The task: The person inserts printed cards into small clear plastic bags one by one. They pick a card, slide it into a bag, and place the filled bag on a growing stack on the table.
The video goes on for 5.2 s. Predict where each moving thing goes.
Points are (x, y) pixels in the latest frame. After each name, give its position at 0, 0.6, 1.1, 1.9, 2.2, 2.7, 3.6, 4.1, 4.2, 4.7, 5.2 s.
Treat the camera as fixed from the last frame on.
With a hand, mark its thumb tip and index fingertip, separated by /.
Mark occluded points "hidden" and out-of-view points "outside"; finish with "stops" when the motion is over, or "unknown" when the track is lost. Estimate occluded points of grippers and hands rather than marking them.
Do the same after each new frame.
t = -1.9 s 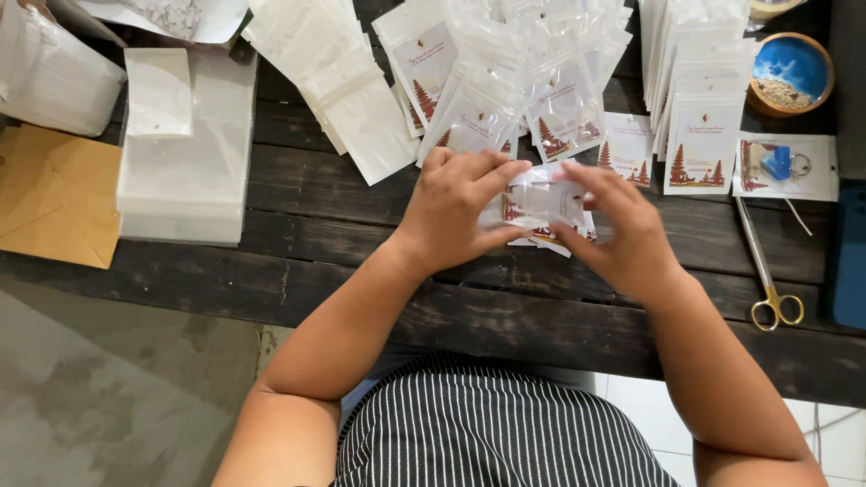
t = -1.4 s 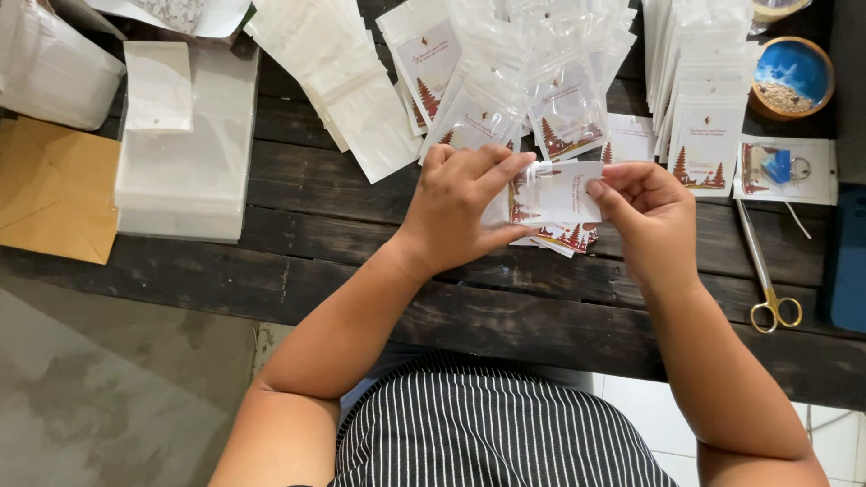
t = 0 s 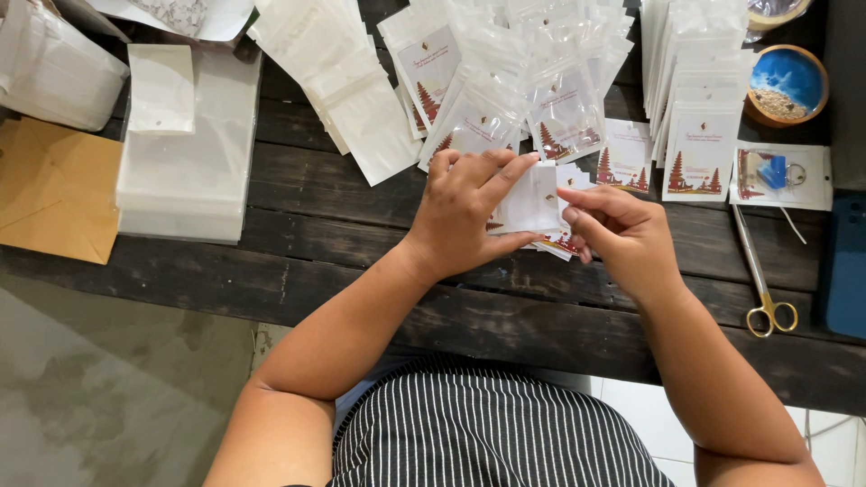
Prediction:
small clear zip bag with white back: (511, 200) (508, 194) (521, 211) (537, 191) (484, 107) (473, 121) (465, 117) stops
printed card with red temple design: (522, 200) (508, 196) (513, 214) (529, 202) (485, 122) (473, 136) (466, 127) stops
small clear zip bag with white back: (372, 129) (372, 129) (372, 129) (372, 129) (372, 129) (372, 129) (362, 109) (497, 152) (519, 186) (533, 199) (533, 183)
left hand: (538, 241)/(537, 154) (535, 228)/(527, 147) (541, 242)/(539, 168) (511, 206)/(539, 165) (494, 153)/(479, 85) (480, 184)/(486, 96) (332, 110)/(305, 97) (465, 153)/(467, 136) (492, 177)/(504, 156) (512, 187)/(533, 159) (553, 227)/(525, 234)
right hand: (569, 215)/(566, 192) (558, 228)/(550, 187) (547, 247)/(539, 208) (574, 206)/(595, 160) (564, 210)/(573, 183) (556, 213)/(564, 189) (555, 213)/(556, 203) (560, 210)/(569, 180) (555, 219)/(566, 185) (558, 217)/(564, 213) (548, 226)/(557, 229)

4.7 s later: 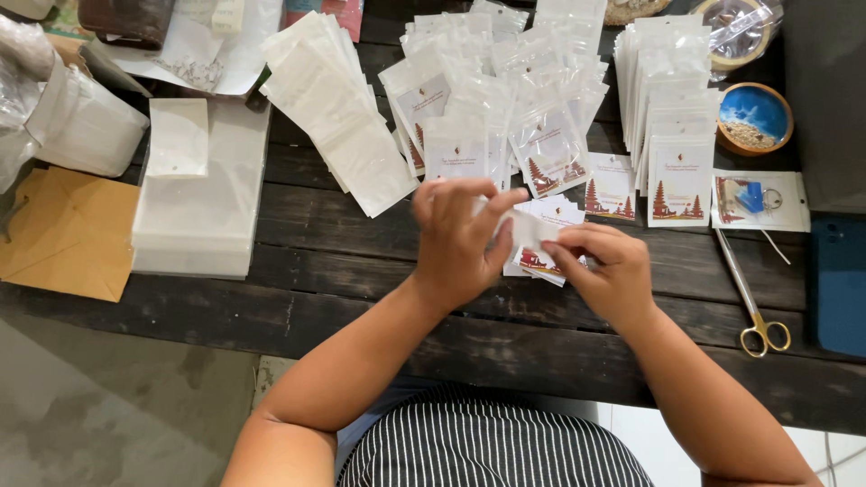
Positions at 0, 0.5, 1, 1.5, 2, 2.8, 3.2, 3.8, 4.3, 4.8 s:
small clear zip bag with white back: (521, 233) (520, 218) (529, 240) (522, 247) (499, 227) (494, 222) (506, 243) (497, 227) (494, 227) (491, 233)
printed card with red temple design: (549, 230) (549, 230) (549, 230) (549, 230) (549, 230) (573, 203) (558, 219) (560, 205) (550, 215) (535, 227)
left hand: (504, 221)/(521, 196) (543, 257)/(518, 264) (531, 256)/(512, 273) (534, 278)/(544, 210) (524, 252)/(520, 189) (521, 255)/(510, 184) (527, 279)/(530, 220) (518, 262)/(514, 194) (522, 258)/(512, 189) (512, 264)/(518, 200)
right hand: (549, 247)/(555, 243) (539, 256)/(548, 259) (555, 244)/(568, 249) (544, 257)/(535, 251) (575, 220)/(589, 196) (596, 200)/(600, 199) (557, 256)/(589, 192) (562, 244)/(587, 197) (565, 246)/(586, 198) (553, 253)/(554, 222)

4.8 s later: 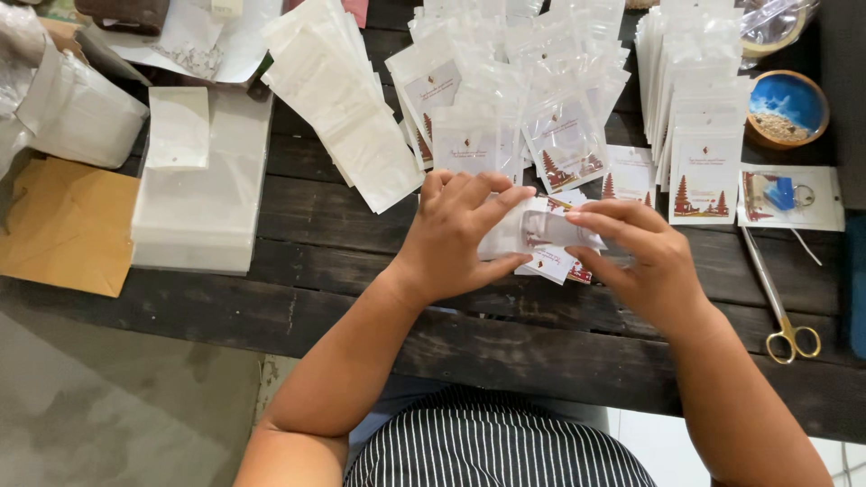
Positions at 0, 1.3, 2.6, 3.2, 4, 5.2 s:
small clear zip bag with white back: (503, 230) (510, 218) (523, 233) (528, 239) (538, 224) (572, 144)
printed card with red temple design: (559, 226) (544, 212) (522, 234) (520, 240) (532, 235) (572, 156)
left hand: (524, 261)/(531, 193) (530, 252)/(527, 175) (548, 268)/(545, 194) (552, 274)/(551, 199) (533, 222)/(520, 161) (354, 159)/(315, 144)
right hand: (568, 250)/(570, 217) (584, 227)/(591, 200) (573, 251)/(556, 232) (555, 264)/(538, 245) (520, 281)/(543, 243) (592, 188)/(591, 172)

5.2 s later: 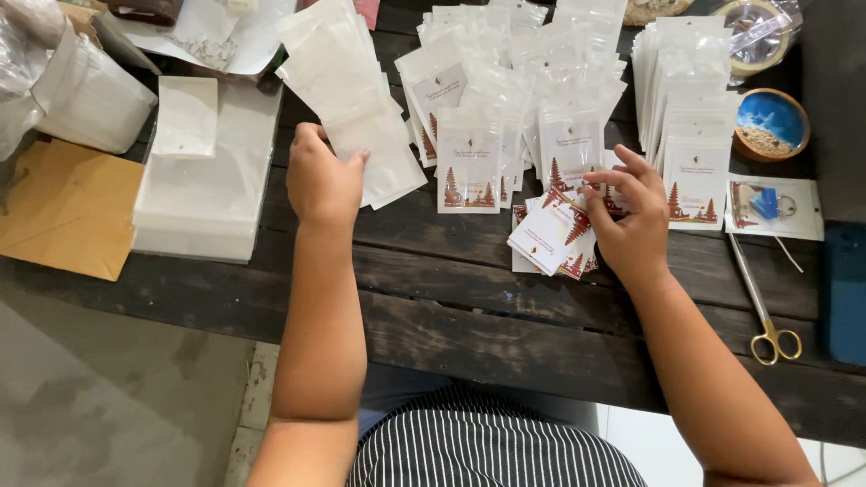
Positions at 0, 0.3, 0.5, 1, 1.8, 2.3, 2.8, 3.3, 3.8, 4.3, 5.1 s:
small clear zip bag with white back: (379, 156) (351, 134) (387, 121) (536, 214) (561, 236) (286, 137) (182, 167) stops
small clear zip bag with white back: hidden (389, 165) (389, 165) (389, 165) (389, 165) (389, 165) (389, 165) (365, 166) (525, 214) (548, 228) (562, 246)
left hand: (361, 156)/(324, 140) (326, 129)/(323, 132) (357, 110)/(361, 118) (517, 203)/(518, 198) (527, 220)/(539, 234) (246, 138)/(248, 128) (290, 129)/(265, 126) (340, 147)/(330, 141) (516, 199)/(515, 199) (560, 241)/(540, 232) (568, 257)/(558, 241)
right hand: (590, 192)/(590, 176) (597, 189)/(597, 178) (605, 189)/(605, 180) (572, 241)/(572, 202) (593, 244)/(589, 249) (586, 218)/(585, 250) (581, 227)/(582, 251) (577, 219)/(580, 246) (565, 234)/(572, 204) (568, 233)/(580, 235) (557, 249)/(575, 254)

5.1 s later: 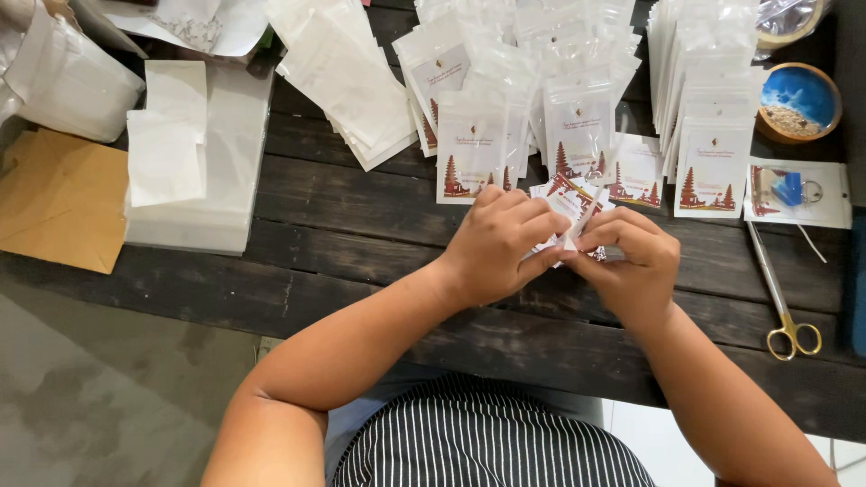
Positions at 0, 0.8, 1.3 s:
small clear zip bag with white back: (563, 241) (541, 193) (554, 201)
left hand: (570, 250)/(560, 233) (547, 223)/(537, 236) (553, 239)/(537, 252)
right hand: (559, 242)/(579, 246) (563, 235)/(565, 231) (575, 228)/(582, 232)

